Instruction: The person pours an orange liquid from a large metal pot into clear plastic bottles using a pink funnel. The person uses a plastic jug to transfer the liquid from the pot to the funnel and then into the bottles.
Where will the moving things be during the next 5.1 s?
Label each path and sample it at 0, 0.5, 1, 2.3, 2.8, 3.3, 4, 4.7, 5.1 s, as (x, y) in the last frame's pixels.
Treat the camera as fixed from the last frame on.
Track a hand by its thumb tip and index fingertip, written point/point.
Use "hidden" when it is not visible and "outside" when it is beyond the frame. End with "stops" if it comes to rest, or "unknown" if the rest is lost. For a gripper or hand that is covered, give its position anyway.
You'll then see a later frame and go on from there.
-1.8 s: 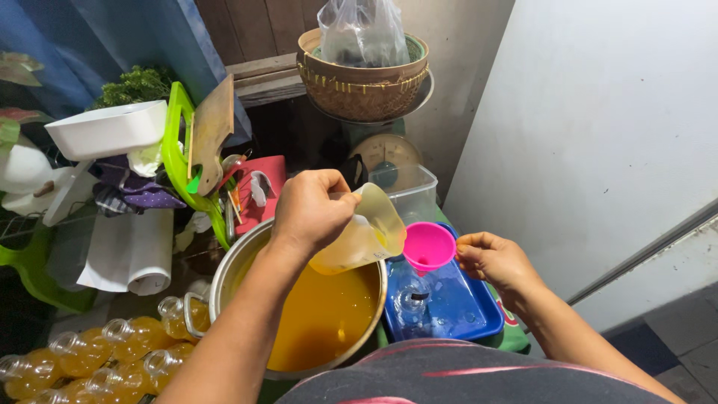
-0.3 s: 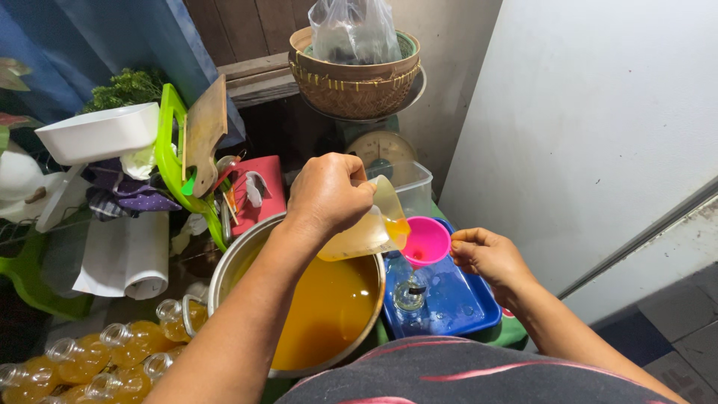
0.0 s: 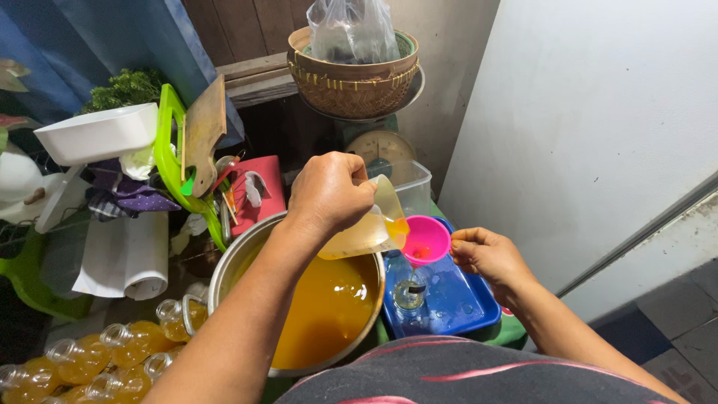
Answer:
translucent plastic jug: (367, 226) (368, 224) (369, 225) (370, 226) (371, 225) (374, 221) (371, 221) (386, 237) (391, 242)
left hand: (373, 185)/(361, 189) (375, 185)/(364, 187) (376, 185)/(365, 186) (376, 186)/(369, 187) (376, 186)/(370, 185) (375, 181)/(364, 185) (372, 182)/(363, 186) (382, 197)/(375, 199) (388, 204)/(380, 205)

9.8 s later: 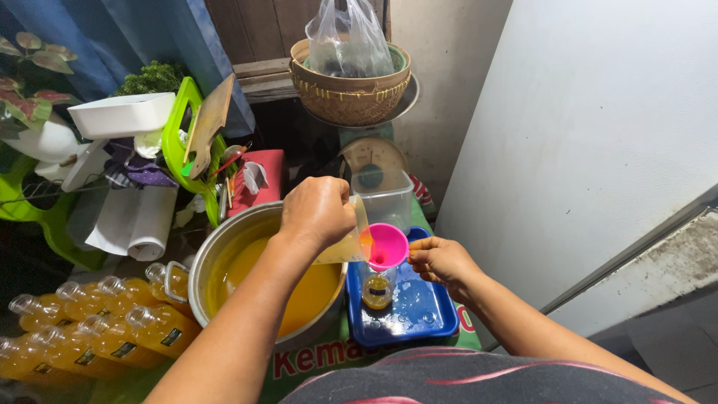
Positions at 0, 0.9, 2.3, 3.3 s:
left hand: (343, 205)/(345, 204) (348, 204)/(351, 203) (358, 204)/(358, 204) (363, 207)/(362, 208)

